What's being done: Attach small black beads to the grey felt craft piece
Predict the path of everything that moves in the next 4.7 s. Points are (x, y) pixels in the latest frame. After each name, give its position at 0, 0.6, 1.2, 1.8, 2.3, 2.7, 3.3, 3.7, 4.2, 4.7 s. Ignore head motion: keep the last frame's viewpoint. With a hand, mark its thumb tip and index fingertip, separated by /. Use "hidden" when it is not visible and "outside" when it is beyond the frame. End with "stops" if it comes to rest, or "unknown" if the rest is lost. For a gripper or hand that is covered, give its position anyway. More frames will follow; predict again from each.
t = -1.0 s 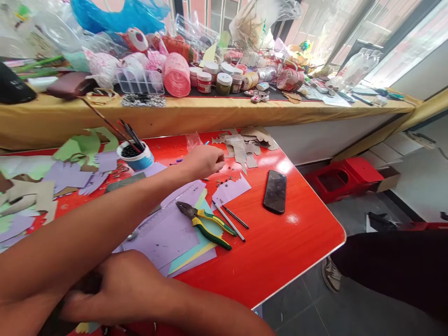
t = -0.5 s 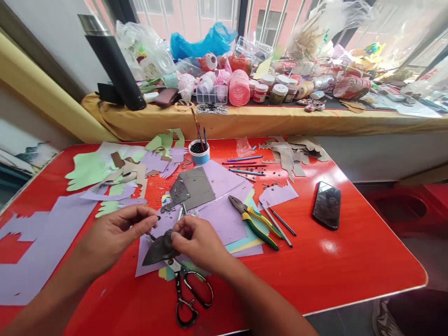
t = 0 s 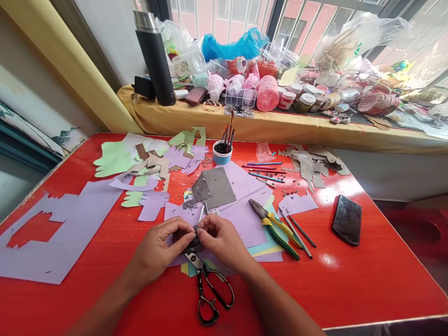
dark grey felt craft piece: (195, 241) (196, 240) (196, 240) (195, 240) (191, 247) (189, 251) (192, 251) (195, 251) (202, 252) (215, 247)
left hand: (194, 232)/(193, 239) (194, 230)/(193, 238) (193, 230)/(192, 236) (193, 230)/(192, 233) (195, 230)/(192, 237) (196, 232)/(195, 238) (200, 235)/(195, 239) (202, 234)/(198, 239) (202, 236)/(203, 239) (199, 222)/(200, 222)
right hand: (198, 234)/(200, 234) (200, 231)/(202, 232) (200, 232)/(201, 234) (200, 232)/(200, 235) (199, 232)/(199, 236) (200, 235)/(200, 237) (200, 235)/(201, 237) (199, 234)/(203, 235) (207, 238)/(215, 239) (225, 236)/(224, 240)

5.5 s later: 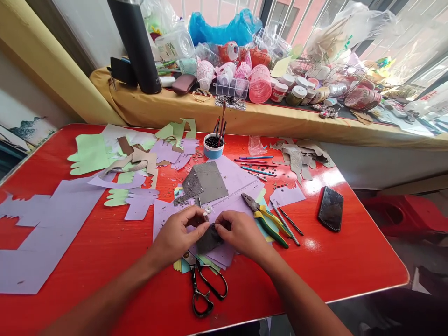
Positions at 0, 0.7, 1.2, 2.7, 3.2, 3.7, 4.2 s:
pliers with yellow-green handles: (260, 214) (260, 214) (260, 214) (262, 220) (251, 237) (246, 239) (228, 226)
short silver metal rod: (205, 214) (206, 225) (208, 231) (215, 224) stops
left hand: (209, 222)/(207, 223) (209, 227)/(213, 228) (208, 231)/(216, 230) (214, 225)/(218, 227) (214, 226)/(219, 227) stops
right hand: (219, 227)/(215, 229) (219, 227)/(215, 228) (218, 226)/(215, 228) (257, 221)/(257, 207) (259, 225)/(244, 231) (245, 244)/(236, 218) (229, 234)/(217, 208)

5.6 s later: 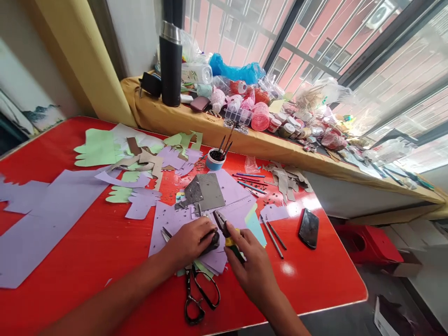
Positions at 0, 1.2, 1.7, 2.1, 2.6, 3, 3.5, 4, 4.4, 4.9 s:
dark grey felt craft piece: (211, 242) (209, 244) (209, 239) (208, 240) (204, 244) (202, 246) (196, 227) (193, 220) (193, 223) (198, 221)
pliers with yellow-green handles: (230, 239) (225, 245) (245, 224) stops
short silver metal rod: (215, 231) hidden (210, 229) (206, 228) (195, 214) (188, 209) (189, 203) stops
left hand: (212, 232)/(216, 235) (212, 233)/(216, 235) (210, 230)/(214, 232) (210, 229)/(214, 231) (198, 218)/(200, 219) (189, 208)/(190, 200) (197, 222)/(200, 223) (194, 214)/(197, 213) (192, 210)/(197, 209) (198, 213)/(203, 212)
right hand: (226, 245)/(221, 220) (224, 249)/(219, 224) (245, 231)/(243, 214) (219, 236)/(221, 227) (214, 234)/(215, 232) (214, 232)/(213, 233) (207, 219)/(206, 225) (200, 218)/(200, 215) (202, 218)/(199, 220) (206, 217)/(203, 217)

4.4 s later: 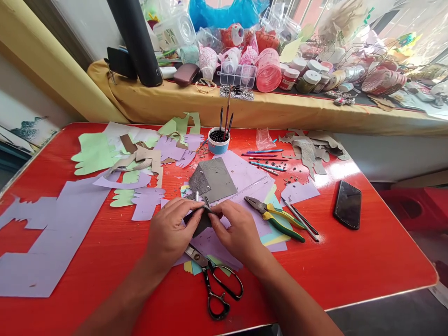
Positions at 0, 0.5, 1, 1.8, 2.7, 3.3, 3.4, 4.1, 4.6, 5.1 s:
dark grey felt craft piece: (202, 221) (207, 218) (213, 213) (204, 215) (204, 216) (204, 218) (204, 218) (207, 219) (211, 219) (217, 220)
left hand: (198, 207)/(204, 205) (205, 210)/(210, 208) (207, 211)/(214, 210) (208, 211)/(211, 201) (206, 211)/(213, 205) (208, 212)/(212, 206) (208, 212)/(212, 208) (209, 213)/(216, 208) (210, 212)/(218, 207) (212, 216)/(221, 211)
right hand: (212, 214)/(209, 216) (217, 211)/(213, 212) (218, 213)/(212, 208) (217, 212)/(211, 210) (214, 213)/(207, 212) (216, 214)/(212, 216) (217, 214)/(214, 216) (218, 216)/(215, 221) (219, 215)/(213, 211) (222, 216)/(218, 219)

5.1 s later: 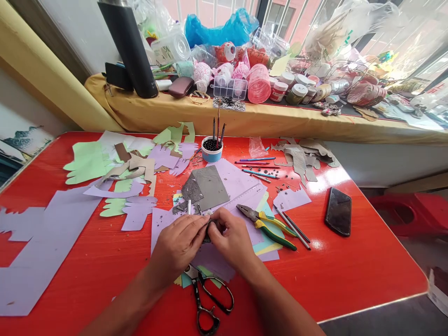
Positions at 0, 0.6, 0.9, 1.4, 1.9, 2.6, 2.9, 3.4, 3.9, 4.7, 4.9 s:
dark grey felt craft piece: (207, 230) (200, 229) (197, 226) (195, 222) (193, 224) (195, 223) (201, 228) (202, 226) (204, 226) (205, 221) (205, 221)
left hand: (202, 225)/(211, 220) (201, 224)/(209, 220) (196, 217)/(200, 214) (194, 214)/(196, 215) (194, 214)/(196, 215) (185, 208)/(199, 206) (186, 222)/(199, 226) (185, 227)/(190, 234) (190, 227)/(195, 236) (190, 218)/(191, 227) (193, 217)/(195, 225)
right hand: (212, 225)/(209, 228) (210, 224)/(205, 227) (209, 222)/(205, 217) (203, 234)/(194, 229) (202, 235)/(194, 230) (206, 229)/(205, 230) (212, 236)/(209, 238) (213, 233)/(203, 235) (216, 231)/(212, 240) (217, 220)/(217, 235) (214, 223)/(214, 236)

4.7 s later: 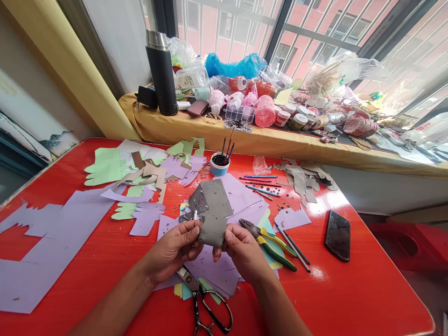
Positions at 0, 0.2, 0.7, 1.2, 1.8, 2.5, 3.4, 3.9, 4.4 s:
dark grey felt craft piece: (213, 231) (213, 230) (216, 219) (214, 229) (206, 228) (212, 238) (209, 238) stops
left hand: (201, 226)/(199, 236) (203, 225)/(202, 234) (209, 225)/(211, 213) (213, 236)/(215, 217) (210, 223)/(212, 233) (218, 233)/(217, 240) unknown
right hand: (225, 230)/(222, 246) (223, 233)/(220, 246) (217, 230)/(213, 234) (209, 241)/(206, 248) (222, 227)/(218, 224) (218, 228)/(220, 235) stops

